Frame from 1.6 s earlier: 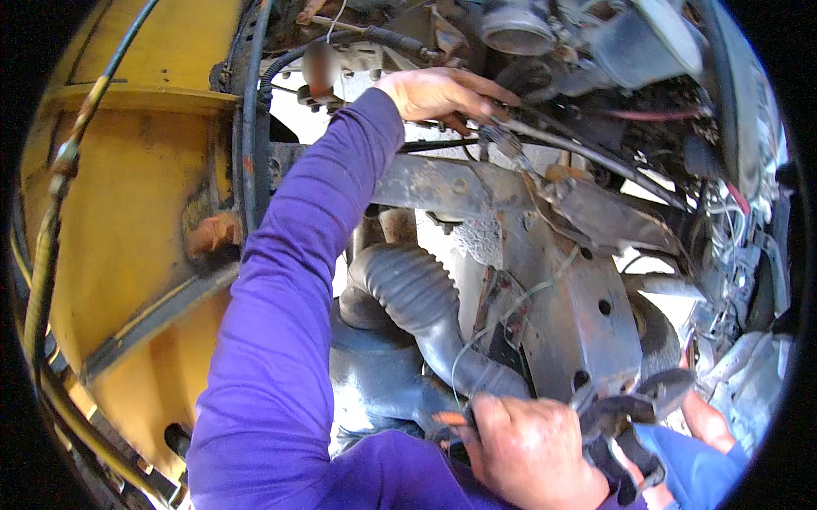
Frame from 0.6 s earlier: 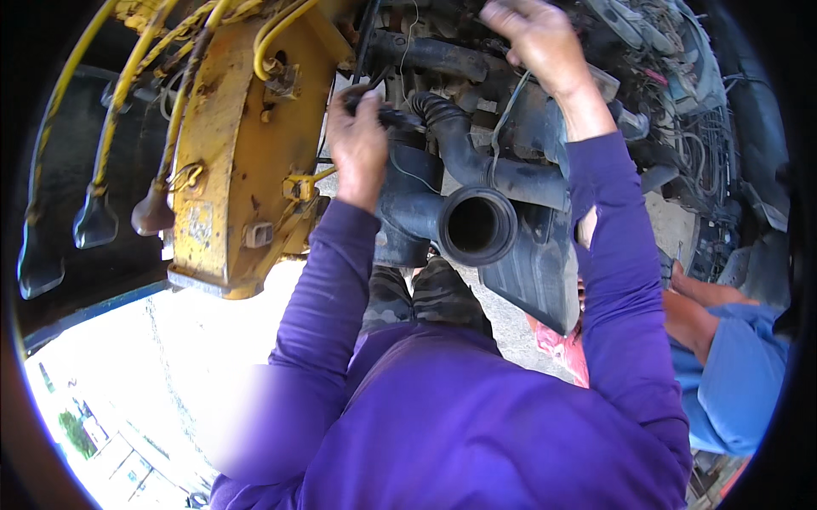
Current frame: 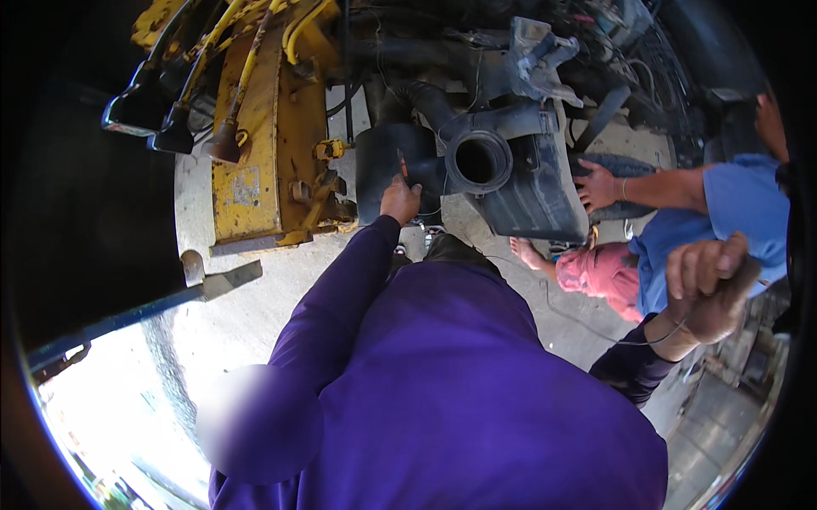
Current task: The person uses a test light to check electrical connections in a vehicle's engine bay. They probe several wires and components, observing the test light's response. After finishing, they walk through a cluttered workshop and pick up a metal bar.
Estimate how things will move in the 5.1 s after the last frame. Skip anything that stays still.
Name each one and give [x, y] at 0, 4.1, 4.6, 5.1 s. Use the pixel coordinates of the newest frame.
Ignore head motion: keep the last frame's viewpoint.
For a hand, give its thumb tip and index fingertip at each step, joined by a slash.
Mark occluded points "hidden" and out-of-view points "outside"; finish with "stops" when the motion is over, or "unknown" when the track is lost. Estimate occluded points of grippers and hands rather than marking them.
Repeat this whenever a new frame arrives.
right hand: [758, 270]/[724, 269] [757, 400]/[759, 398] [776, 357]/[777, 354] unknown

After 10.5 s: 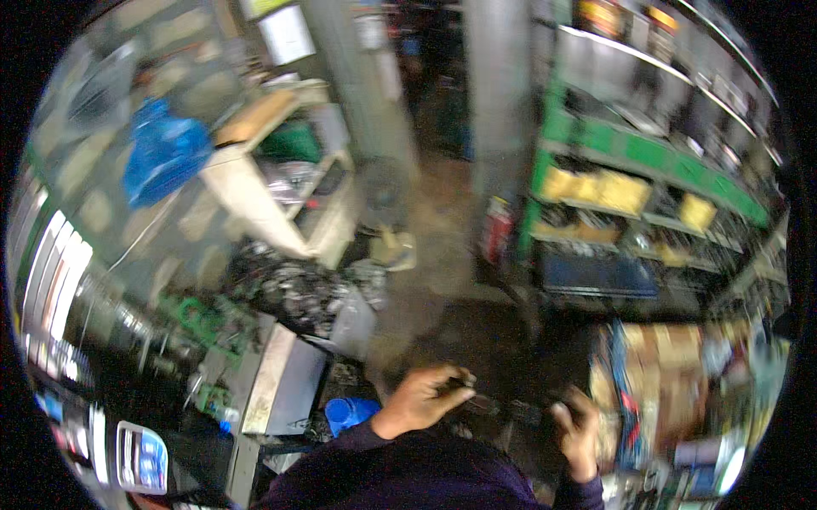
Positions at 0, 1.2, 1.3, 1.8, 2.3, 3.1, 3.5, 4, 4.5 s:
black-framed eyeglasses: [503, 408] [653, 178] [659, 173] hidden hidden hidden hidden hidden hidden
left hand: [470, 395]/[467, 383] [640, 156]/[641, 149] [640, 148]/[641, 143] [670, 115]/[679, 114] [678, 121]/[684, 118] [648, 266]/[647, 267] [656, 268]/[652, 268] [683, 267]/[679, 268] [714, 286]/[710, 286]
right hand: [550, 406]/[558, 400] [680, 222]/[688, 219] [682, 214]/[689, 211] [714, 180]/[716, 181] [746, 197]/[745, 183] [702, 285]/[707, 283] [722, 286]/[725, 286] [745, 265]/[745, 269] [762, 276]/[761, 279]

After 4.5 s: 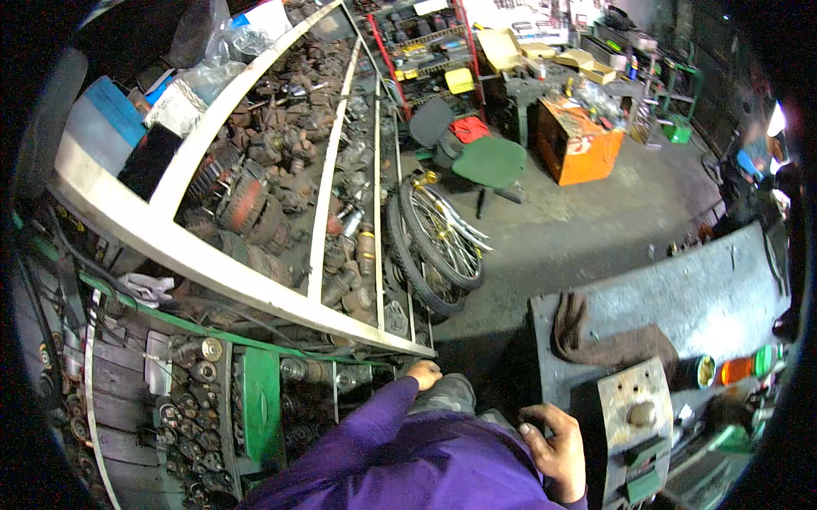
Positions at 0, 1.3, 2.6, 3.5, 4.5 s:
left hand: [438, 377]/[434, 371] [422, 288]/[414, 294] [453, 199]/[452, 205] [481, 190]/[478, 194] [500, 229]/[493, 232]
right hand: [521, 428]/[525, 414] [538, 195]/[540, 191] [522, 108]/[520, 105] [520, 108]/[520, 111] [499, 117]/[497, 120]

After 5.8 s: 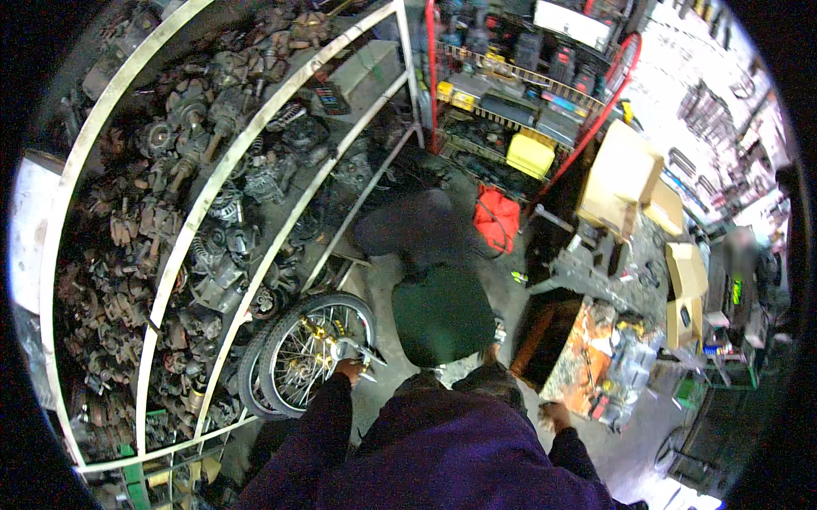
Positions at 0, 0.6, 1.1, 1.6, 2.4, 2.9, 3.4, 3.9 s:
left hand: [359, 376]/[362, 368] [383, 360]/[382, 356] [452, 397]/[447, 391] [501, 404]/[498, 394] [578, 406]/[573, 405] [639, 403]/[635, 401] [670, 384]/[667, 382] [690, 404]/[687, 400]
right hand: [541, 403]/[538, 406] [510, 459]/[507, 461] outside outside/[441, 509] [491, 501]/[483, 501] [582, 499]/[575, 498] [666, 465]/[662, 465] [679, 466]/[677, 465]

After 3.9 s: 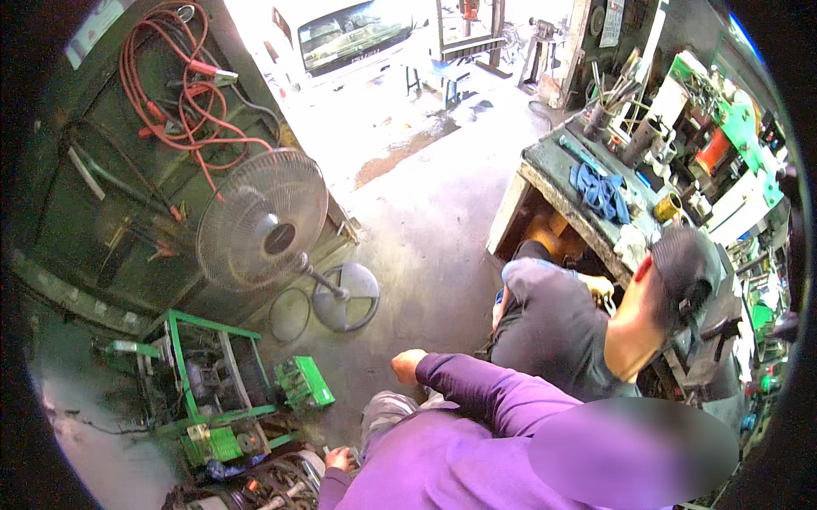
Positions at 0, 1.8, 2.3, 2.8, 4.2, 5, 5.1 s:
left hand: [347, 447]/[346, 445] [380, 180]/[379, 183] [421, 122]/[419, 126] [452, 107]/[450, 110] [489, 104]/[485, 108] [492, 100]/[492, 104] [497, 106]/[496, 111]
right hand: [406, 381]/[403, 376] [512, 193]/[514, 200] [511, 168]/[513, 177] [553, 116]/[553, 121] [539, 68]/[539, 69] [521, 10]/[518, 11] [518, 12]/[516, 12]

